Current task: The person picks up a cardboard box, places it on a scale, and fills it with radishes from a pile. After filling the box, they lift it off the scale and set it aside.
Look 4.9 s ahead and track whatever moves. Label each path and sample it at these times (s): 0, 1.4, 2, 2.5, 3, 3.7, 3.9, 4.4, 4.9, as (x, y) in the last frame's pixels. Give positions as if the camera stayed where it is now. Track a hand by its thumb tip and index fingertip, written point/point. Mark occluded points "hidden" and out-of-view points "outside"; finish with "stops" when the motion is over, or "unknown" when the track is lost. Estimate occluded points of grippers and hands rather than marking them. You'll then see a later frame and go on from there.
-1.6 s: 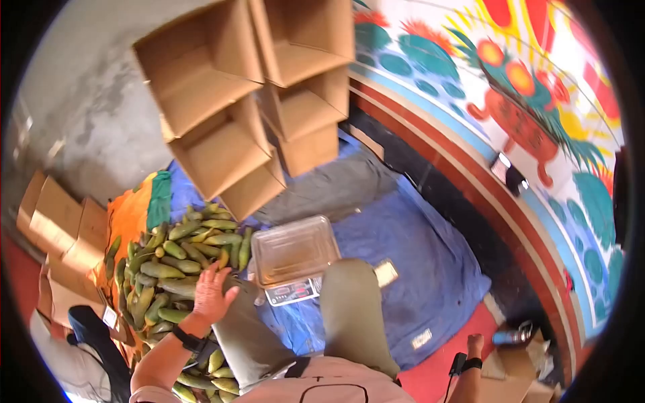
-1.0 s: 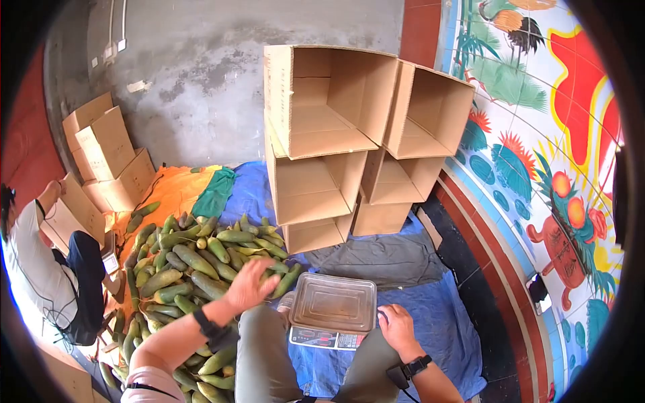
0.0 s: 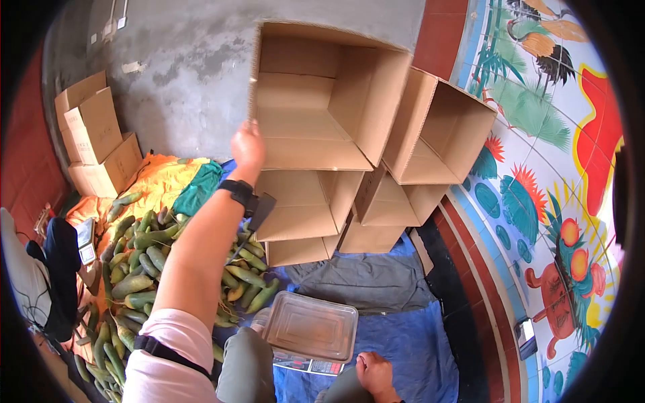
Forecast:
open cardboard box: (324, 99) (462, 321) (359, 303) (336, 287) (335, 283) (328, 282) stops
green radish with pale end: hidden hidden hidden (153, 334) (153, 334) (153, 334) (153, 334) (121, 344) (104, 345)
left hand: (255, 121)/(249, 126) (214, 339)/(239, 274) (268, 289)/(260, 286) (260, 284)/(259, 285) (258, 285)/(257, 280) (140, 307)/(145, 308) (129, 345)/(129, 345) (156, 349)/(132, 354) (125, 348)/(130, 349)

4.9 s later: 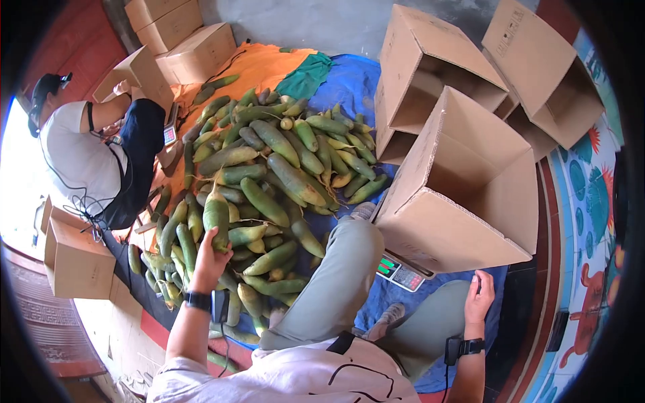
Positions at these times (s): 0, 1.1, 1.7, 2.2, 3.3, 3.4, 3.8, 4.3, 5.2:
open cardboard box: (460, 186) (460, 186) (473, 184) (456, 183) (463, 186) (463, 186) (463, 186) (463, 186) (463, 179)
green radish with pale end: (216, 217) (494, 267) (484, 199) hidden hidden hidden hidden hidden hidden
green radish with yellowish end: (246, 235) (246, 235) (246, 235) (246, 235) (234, 236) (233, 237) (251, 217) (443, 238) (479, 221)
left hand: (214, 227)/(219, 229) (446, 247)/(454, 211) (437, 223)/(434, 196) (438, 224)/(431, 202) (265, 237)/(260, 222) (256, 240)/(255, 229) (259, 228)/(248, 215) (341, 181)/(346, 159) (427, 231)/(440, 194)
right hand: (477, 278)/(478, 273) (560, 292)/(567, 291) (507, 181)/(514, 182) (464, 202)/(461, 204) (506, 277)/(512, 254) (504, 281)/(510, 259) (499, 284)/(503, 268) (447, 297)/(470, 253) (486, 230)/(491, 216)

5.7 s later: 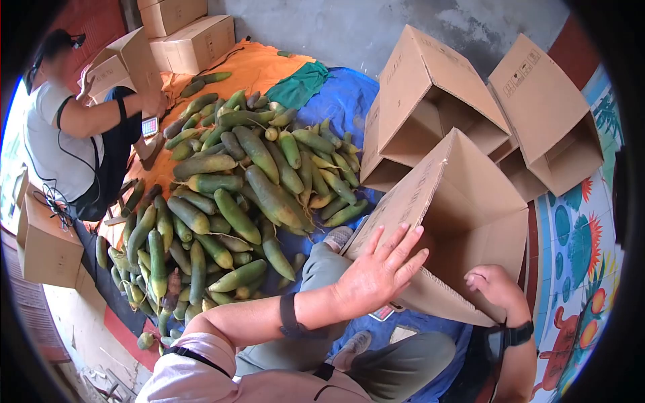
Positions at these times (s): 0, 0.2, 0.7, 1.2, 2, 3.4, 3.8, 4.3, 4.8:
plump green radish: (238, 276) (238, 276) (245, 274) (249, 267) (470, 301) hidden hidden hidden hidden
long green radish: (253, 312) (253, 312) (253, 312) (253, 312) (253, 312) (253, 312) (253, 312) (239, 299) (338, 390)
left hand: (404, 281)/(428, 251) (381, 273)/(407, 239) (232, 289)/(225, 275) (243, 284)/(229, 272) (415, 319)/(435, 261) (281, 261)/(285, 243) (223, 305)/(226, 296) (235, 307)/(221, 293) (292, 377)/(294, 335)
right hand: (471, 282)/(467, 284) (459, 301)/(456, 295) (460, 308)/(472, 283) (459, 307)/(472, 284) (481, 340)/(514, 311) (473, 329)/(483, 303) (469, 338)/(481, 319) (458, 347)/(468, 330) (438, 378)/(468, 351)

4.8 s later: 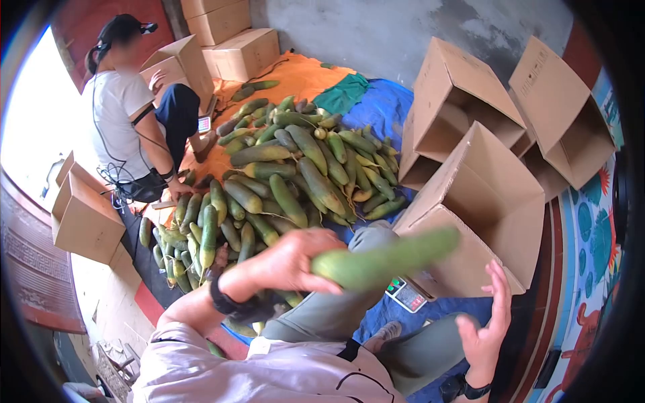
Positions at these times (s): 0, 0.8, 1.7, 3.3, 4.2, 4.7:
long green radish: (388, 258) (534, 230) hidden hidden hidden hidden
green radish with thin root: (294, 265) (294, 265) (294, 265) (297, 266) (426, 294) (526, 229)
left hand: (340, 296)/(345, 256) (329, 237)/(328, 226) (261, 282)/(260, 273) (292, 274)/(289, 275) (413, 305)/(397, 314) (314, 236)/(310, 233)
right hand: (468, 306)/(491, 273) (552, 270)/(566, 253) (503, 244)/(500, 238) (491, 252)/(490, 246) (406, 316)/(436, 267) (533, 233)/(554, 206)

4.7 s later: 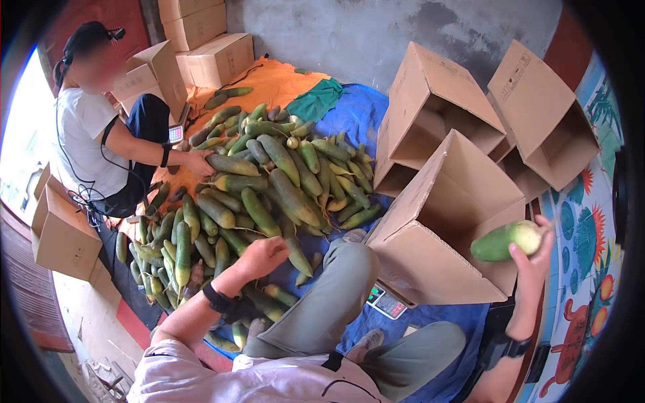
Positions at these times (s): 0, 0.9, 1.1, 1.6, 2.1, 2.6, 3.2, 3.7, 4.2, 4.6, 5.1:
thick dull green radish: hidden hidden hidden hidden hidden (257, 288) (272, 259) (304, 238) (418, 284) (514, 260) (485, 255)
left hand: (287, 254)/(284, 251) (242, 294)/(239, 288) (236, 296)/(235, 292) (240, 307)/(241, 300) (238, 311)/(237, 308) (253, 296)/(248, 278) (261, 267)/(253, 253) (266, 251)/(272, 231) (373, 284)/(373, 233) (437, 281)/(444, 219) (421, 266)/(451, 234)
right hand: (515, 247)/(537, 218) (476, 257)/(473, 258) (472, 256)/(470, 257) (472, 259)/(471, 261) (473, 259)/(470, 260) (474, 258)/(470, 259) (473, 258)/(469, 259) (447, 277)/(463, 256) (432, 317)/(462, 278) (504, 269)/(526, 259) (483, 261)/(488, 254)

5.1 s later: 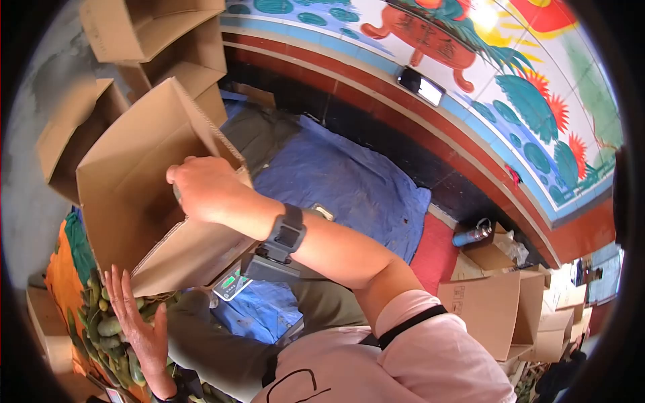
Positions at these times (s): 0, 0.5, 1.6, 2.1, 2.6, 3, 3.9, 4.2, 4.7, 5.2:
open cardboard box: (159, 186) (159, 186) (159, 186) (159, 186) (159, 186) (159, 186) (159, 186) (159, 186) (152, 215) (154, 216)
slender dark green radish: (206, 399) (206, 399) (206, 399) (207, 396) (185, 390) (174, 374) (167, 196) (188, 185) hidden hidden
left hand: (158, 306)/(123, 271) (159, 312)/(125, 274) (211, 400)/(196, 402) (227, 398)/outside (190, 398)/(197, 397) outside/(180, 394) (177, 369)/(179, 363) (211, 381)/(211, 380) (214, 372)/(217, 374) (188, 383)/(181, 391)
right hand: (185, 196)/(180, 184) (181, 231)/(192, 216) (197, 219)/(181, 198) (207, 226)/(192, 199) (195, 261)/(174, 241) (197, 360)/(155, 348) (186, 182)/(160, 154) (189, 171)/(180, 159) (171, 212)/(181, 208) (172, 210)/(184, 207)

